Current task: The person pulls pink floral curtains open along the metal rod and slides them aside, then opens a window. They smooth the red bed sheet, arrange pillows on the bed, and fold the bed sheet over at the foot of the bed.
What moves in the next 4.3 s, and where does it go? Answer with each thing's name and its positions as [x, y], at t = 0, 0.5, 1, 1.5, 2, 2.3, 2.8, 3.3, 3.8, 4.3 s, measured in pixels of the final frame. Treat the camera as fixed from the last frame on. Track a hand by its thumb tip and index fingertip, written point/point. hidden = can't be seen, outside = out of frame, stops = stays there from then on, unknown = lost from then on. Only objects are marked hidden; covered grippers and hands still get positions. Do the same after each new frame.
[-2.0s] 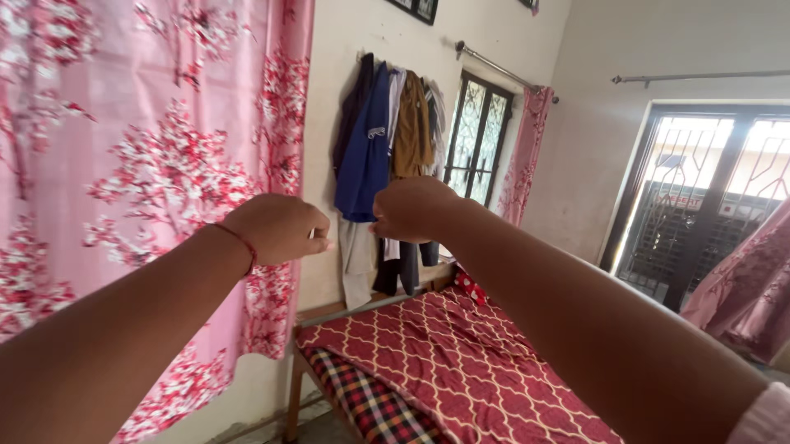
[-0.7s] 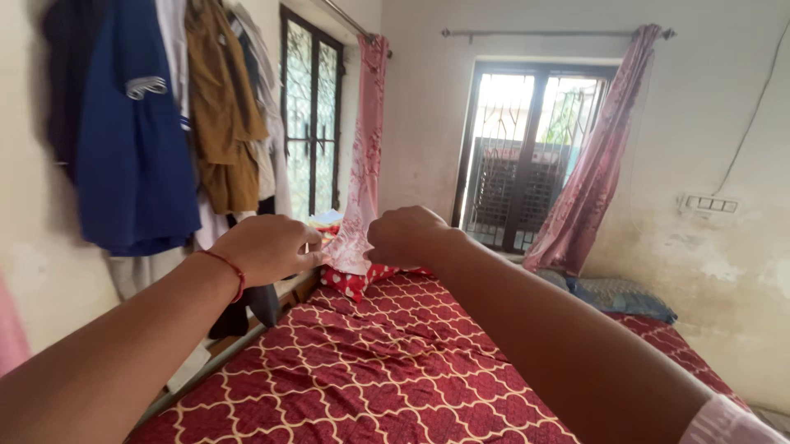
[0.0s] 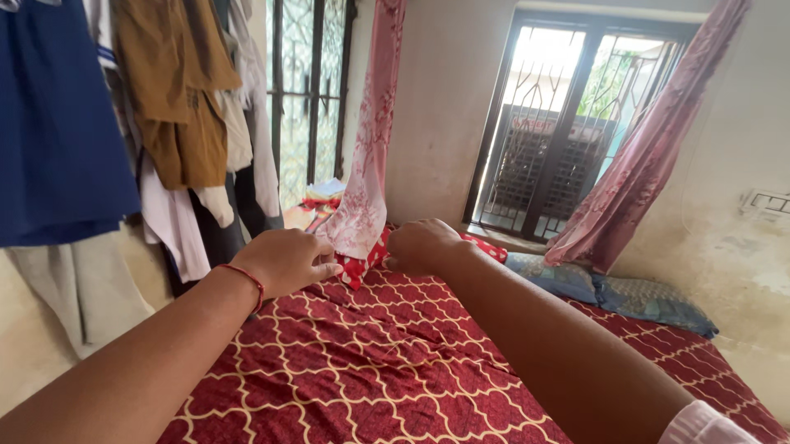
left hand: [334, 270]/[326, 261] [339, 281]/[333, 281] [336, 339]/[331, 329] [336, 360]/[336, 344] [331, 368]/[333, 350] [330, 372]/[331, 352] [322, 376]/[324, 355] [325, 374]/[326, 356] [323, 380]/[325, 361] [324, 360]/[320, 352]
right hand: [389, 266]/[403, 261] [370, 288]/[379, 284] [343, 344]/[348, 336] [354, 367]/[355, 350] [349, 374]/[351, 354] [348, 380]/[350, 359] [340, 379]/[343, 358] [342, 383]/[344, 362] [341, 385]/[343, 363] [341, 371]/[343, 356]

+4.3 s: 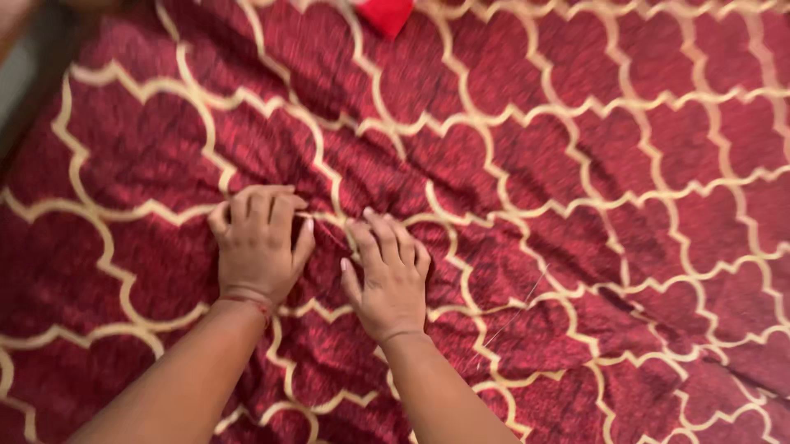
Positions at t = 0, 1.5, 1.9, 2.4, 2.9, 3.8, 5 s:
left hand: [307, 217]/[297, 194] [336, 82]/[340, 38] [319, 111]/[313, 68] [292, 172]/[286, 158] [314, 133]/[311, 99] unknown
right hand: [349, 260]/[356, 219] [417, 62]/[446, 27] [407, 97]/[427, 66] [396, 114]/[421, 85] [396, 96]/[416, 65] unknown

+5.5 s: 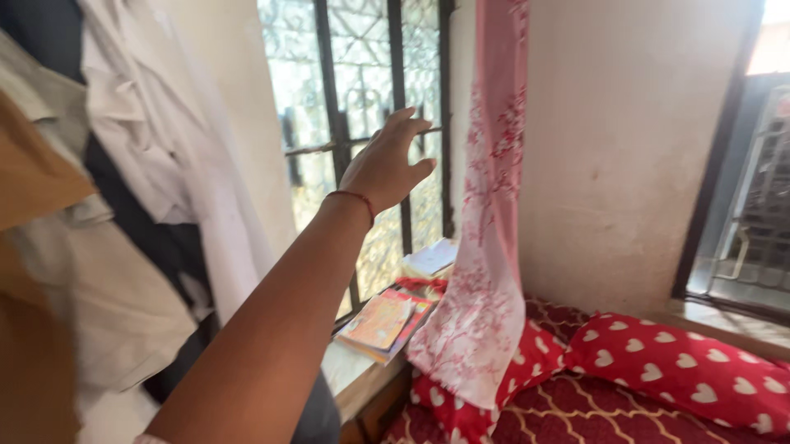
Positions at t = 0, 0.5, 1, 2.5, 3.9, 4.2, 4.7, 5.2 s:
left hand: [440, 161]/[434, 116] [468, 151]/[464, 103] [447, 108]/[439, 79] outside outside outside outside outside

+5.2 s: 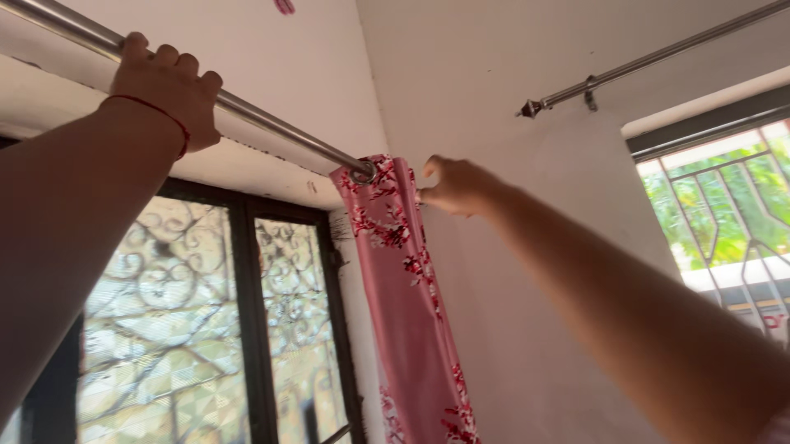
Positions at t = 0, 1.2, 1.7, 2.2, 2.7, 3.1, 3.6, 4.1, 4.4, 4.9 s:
pink floral curtain: [405, 321] [405, 321] [405, 321] [405, 324] [373, 333] [306, 340] [222, 326] [74, 298] [85, 264] [8, 311]
left hand: [208, 118]/[210, 80] [222, 141]/[220, 76] [230, 140]/[222, 71] [236, 139]/[230, 72] [231, 138]/[230, 75] [221, 189]/[188, 144] [57, 159]/[38, 154] outside outside unknown
right hand: [417, 197]/[428, 173] [370, 257]/[414, 222] [388, 263]/[430, 233] [401, 272]/[421, 268] [318, 260]/[323, 258] [173, 262]/[183, 253] [6, 257]/[29, 253] outside unknown

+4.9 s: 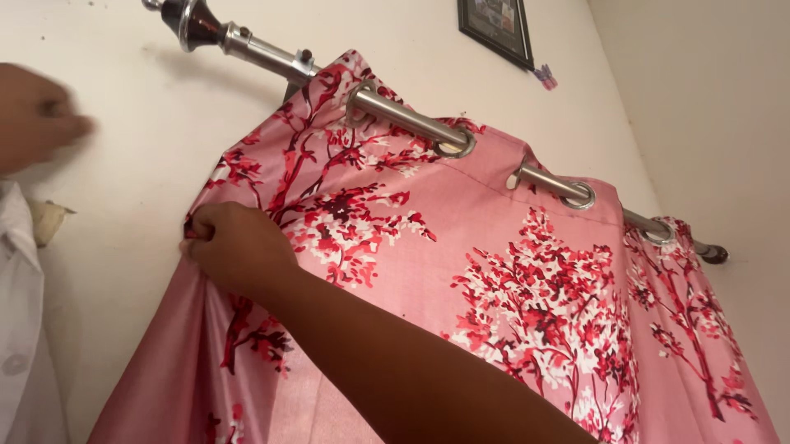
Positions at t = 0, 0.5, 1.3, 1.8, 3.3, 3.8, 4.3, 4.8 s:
pink floral curtain: [432, 302] [491, 408] hidden hidden hidden hidden hidden hidden
left hand: [118, 118]/[90, 119] [384, 255]/[395, 213] outside unknown
right hand: [185, 251]/[209, 250] [283, 319]/[289, 302] unknown

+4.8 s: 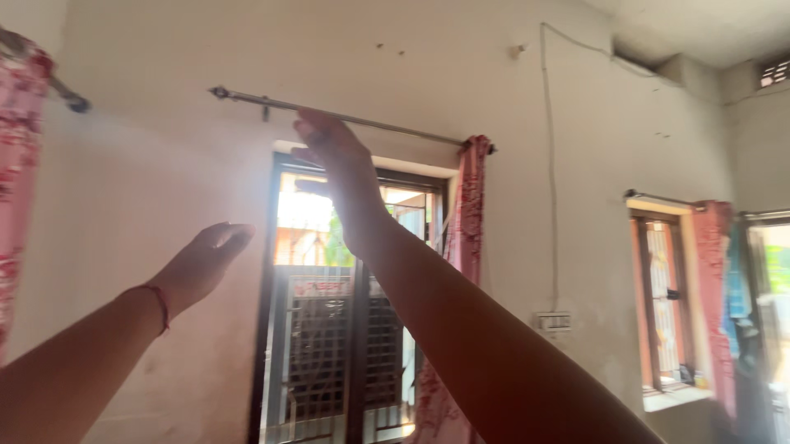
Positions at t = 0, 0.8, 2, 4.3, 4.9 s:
left hand: [265, 221]/[268, 217] [328, 386]/[340, 355] [372, 214]/[379, 196] [390, 138]/[388, 114] [401, 141]/[402, 116]
right hand: [305, 130]/[301, 114] [424, 360]/[421, 327] [458, 233]/[458, 213] [438, 174]/[443, 151] [470, 183]/[488, 169]

